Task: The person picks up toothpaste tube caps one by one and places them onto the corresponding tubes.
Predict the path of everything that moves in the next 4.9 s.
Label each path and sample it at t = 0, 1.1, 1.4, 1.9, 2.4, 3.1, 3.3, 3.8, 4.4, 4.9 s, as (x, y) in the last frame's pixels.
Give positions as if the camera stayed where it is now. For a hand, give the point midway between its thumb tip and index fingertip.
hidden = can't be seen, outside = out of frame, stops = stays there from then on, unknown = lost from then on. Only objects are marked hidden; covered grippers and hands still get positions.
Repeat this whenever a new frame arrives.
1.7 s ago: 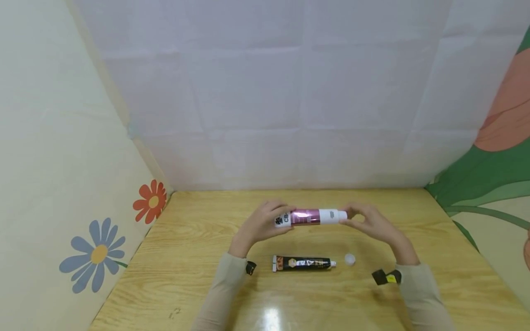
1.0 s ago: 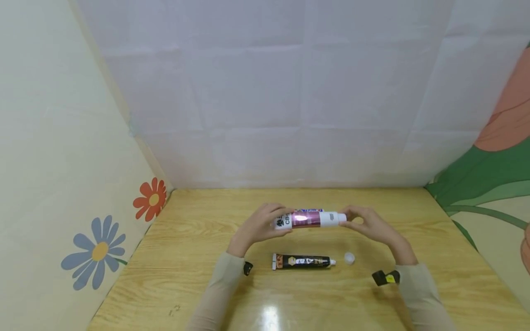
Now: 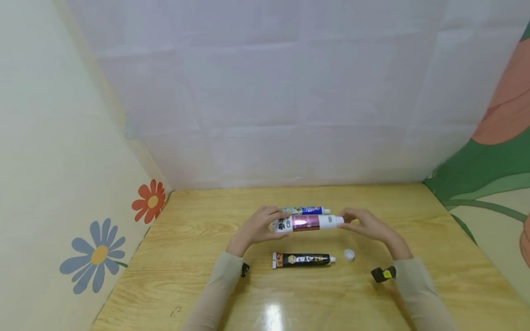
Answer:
pink and white toothpaste tube: (305, 222) (304, 229) stops
small white ribbed cap: (340, 222) (338, 229) (336, 230) stops
left hand: (280, 226) (279, 232) (277, 233) (278, 235) (277, 235) (279, 235) (279, 235) (279, 233) (281, 237) (284, 243)
right hand: (328, 223) (327, 230) (325, 232) (325, 233) (324, 233) (324, 233) (324, 234) (322, 231) (324, 234) (331, 239)

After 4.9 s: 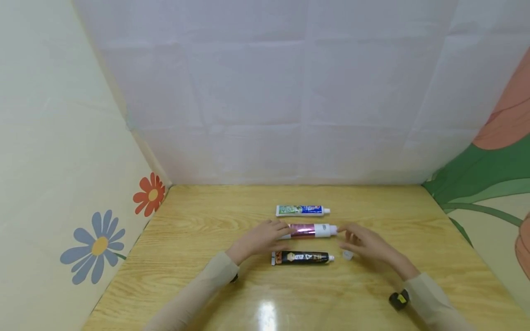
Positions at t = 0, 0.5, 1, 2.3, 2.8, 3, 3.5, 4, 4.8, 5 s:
black toothpaste tube: (301, 257) (301, 257) (301, 257) (301, 257) (301, 256) (301, 256) (301, 255) (300, 250) (294, 240) (293, 237)
round white toothpaste cap: (347, 255) (347, 255) (348, 254) (348, 254) (347, 253) (347, 253) (345, 251) (344, 247) (340, 238) (339, 234)
left hand: (284, 240) (286, 248) (286, 255) (290, 259) (290, 257) (290, 255) (288, 255) (286, 250) (280, 241) (278, 239)
right hand: (331, 237) (335, 245) (337, 251) (336, 254) unknown

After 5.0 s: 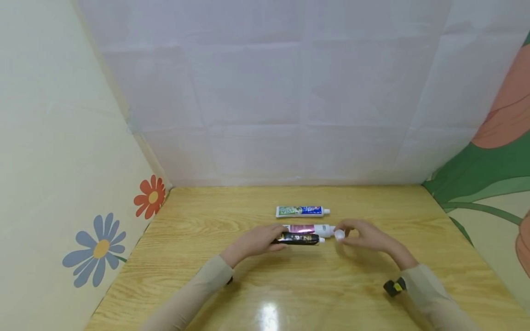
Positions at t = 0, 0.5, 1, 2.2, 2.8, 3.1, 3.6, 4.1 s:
black toothpaste tube: (293, 238) (292, 231) (291, 228) (292, 215) (294, 209) (295, 206) (297, 204) (299, 201)
round white toothpaste cap: (340, 234) (338, 230) (338, 226) (336, 216) (337, 209) (337, 207) (337, 203) (337, 200)
left hand: (278, 240) (278, 234) (277, 229) (277, 217) (279, 211) (280, 209) (281, 207) (283, 204)
right hand: (328, 237) (326, 232) (326, 228) (322, 217) (325, 210) (327, 209) (326, 205) (325, 202)

